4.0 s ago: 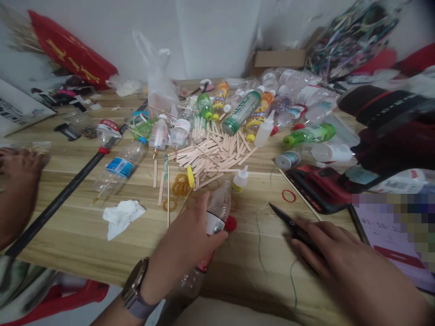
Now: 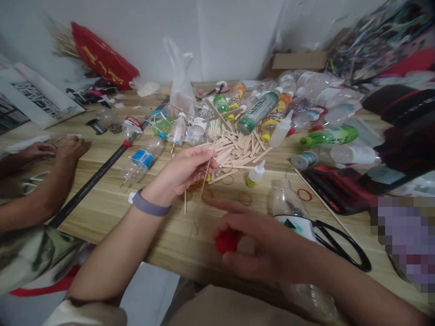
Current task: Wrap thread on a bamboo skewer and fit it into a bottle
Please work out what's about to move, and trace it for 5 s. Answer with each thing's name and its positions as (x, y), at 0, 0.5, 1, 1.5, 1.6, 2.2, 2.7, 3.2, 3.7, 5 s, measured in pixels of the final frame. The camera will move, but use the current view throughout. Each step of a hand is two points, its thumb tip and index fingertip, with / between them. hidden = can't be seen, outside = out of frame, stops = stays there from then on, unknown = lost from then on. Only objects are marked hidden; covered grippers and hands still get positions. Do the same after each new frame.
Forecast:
red bottle cap: (226, 241) (247, 256) (269, 264) (289, 270) (274, 265) (272, 265) (276, 254) (274, 242) (273, 240) (278, 246)
bamboo skewer with crossed stick propeller: (209, 163) (211, 167) (199, 156) (223, 178) (225, 177) (219, 176) (239, 185) (243, 195) (242, 197) (244, 208)
left hand: (213, 154)/(214, 158) (215, 143)/(218, 146) (203, 148)/(204, 149) (213, 153)/(215, 156) (213, 154)/(216, 156) (206, 154)/(210, 158) (243, 191)/(244, 199) (262, 219)/(263, 224) (262, 224)/(264, 232) (262, 231)/(266, 240)
right hand: (229, 256)/(221, 250) (251, 273)/(238, 270) unknown

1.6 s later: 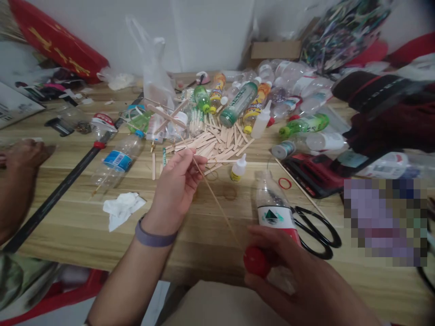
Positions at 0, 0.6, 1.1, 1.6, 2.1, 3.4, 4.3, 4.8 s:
red bottle cap: (257, 261) (255, 260) (258, 249) (256, 238) (254, 237) (259, 242) (260, 246) (261, 251)
bamboo skewer with crossed stick propeller: (203, 176) (194, 176) (214, 185) (220, 195) (221, 196) (223, 207) (226, 212) (221, 220)
left hand: (192, 150)/(194, 152) (182, 152)/(186, 156) (223, 189)/(224, 197) (243, 216)/(244, 221) (243, 221)/(246, 228) (244, 228)/(248, 237) (243, 236)/(249, 246) (242, 241)/(249, 248)
right hand: (262, 271)/(252, 236) (252, 265)/(246, 233) (254, 256)/(255, 236) (252, 246)/(256, 234) (253, 246)/(244, 232) (257, 249)/(246, 227) (268, 252)/(251, 229) (257, 257)/(251, 233)

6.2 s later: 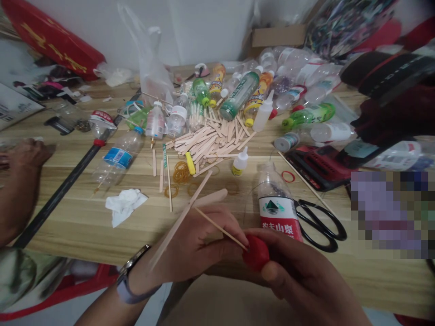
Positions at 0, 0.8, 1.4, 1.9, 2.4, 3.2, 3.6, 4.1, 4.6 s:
red bottle cap: (256, 253) (252, 244) (253, 248) (254, 250) (257, 253) (252, 252) (252, 251) (252, 250) (232, 221)
bamboo skewer with crossed stick propeller: (219, 227) (211, 212) (205, 218) (203, 221) (204, 228) (203, 227) (201, 228) (198, 227) (221, 225)
left hand: (246, 249)/(248, 251) (233, 243)/(245, 231) (225, 240)/(237, 245) (226, 246)/(236, 252) (227, 251)/(240, 253) (231, 249)/(240, 244) (215, 251)/(238, 244) (223, 253)/(245, 241) (227, 238)/(243, 222)
right hand: (252, 260)/(237, 238) (248, 245)/(234, 235) (250, 263)/(238, 239) (257, 259)/(245, 231) (262, 258)/(252, 262) (256, 259)/(248, 264) (260, 261)/(244, 244) (254, 256)/(246, 248) (277, 242)/(250, 246)

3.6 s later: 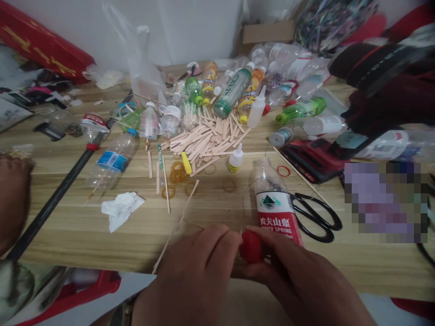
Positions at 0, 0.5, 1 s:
red bottle cap: (250, 246) (250, 246) (229, 218)
bamboo skewer with crossed stick propeller: (198, 227) (195, 226) (218, 222)
left hand: (213, 249)/(236, 241) (221, 251)/(243, 237) (225, 235)/(240, 218)
right hand: (259, 256)/(242, 240) (252, 251)/(244, 244) (274, 236)/(248, 241)

